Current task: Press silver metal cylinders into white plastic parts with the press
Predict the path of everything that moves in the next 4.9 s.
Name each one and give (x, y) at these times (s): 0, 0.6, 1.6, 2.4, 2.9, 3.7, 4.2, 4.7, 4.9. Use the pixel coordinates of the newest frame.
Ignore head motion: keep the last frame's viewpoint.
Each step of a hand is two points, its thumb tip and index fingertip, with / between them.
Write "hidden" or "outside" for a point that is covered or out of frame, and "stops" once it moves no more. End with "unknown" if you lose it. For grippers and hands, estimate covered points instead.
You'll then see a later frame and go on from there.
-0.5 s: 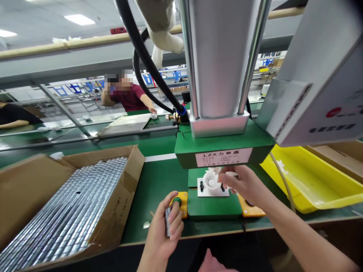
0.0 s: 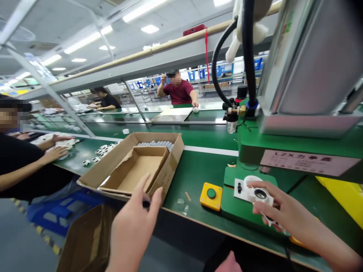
white plastic toothed part: (263, 200) (269, 211) (253, 215) (250, 208) (224, 176) hidden hidden hidden hidden
small cardboard tray: (138, 171) (136, 167) (199, 161) (202, 153) (194, 158) (200, 158) stops
stack of silver metal cylinders: (146, 203) hidden hidden hidden hidden (183, 180) (204, 190) (232, 203) (235, 207)
white plastic toothed part: hidden hidden hidden hidden hidden outside outside outside (332, 182)
left hand: (160, 193)/(151, 180) (139, 182)/(137, 187) (214, 180)/(212, 178) (204, 174)/(199, 172) (201, 175)/(196, 177) (189, 166)/(197, 173) unknown
right hand: (254, 202)/(249, 186) (261, 213)/(256, 196) (245, 219)/(242, 201) (240, 211)/(238, 195) (212, 171)/(216, 164) (362, 237)/(342, 222) outside outside (340, 190)/(329, 177)

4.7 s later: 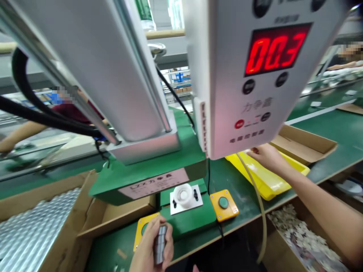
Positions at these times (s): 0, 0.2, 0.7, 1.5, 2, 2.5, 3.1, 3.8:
stack of silver metal cylinders: (161, 243) (165, 245) (159, 263) (177, 203) hidden hidden (134, 270) (158, 247)
white plastic toothed part: (251, 151) (218, 172) (180, 196) (183, 196) (184, 196) (184, 196) (183, 196) hidden
left hand: (163, 220)/(166, 225) (169, 220)/(174, 217) (158, 232)/(166, 228) (170, 178)/(181, 189) (155, 229)/(155, 222) (148, 241)/(150, 237) (139, 238)/(145, 237) (166, 230)/(169, 228)
right hand: (246, 152)/(247, 150) (223, 176)/(217, 169) (197, 204)/(177, 202) (226, 212)/(220, 204) (228, 213)/(225, 206) (224, 211)/(224, 210) (190, 197)/(190, 179) (249, 164)/(244, 159)

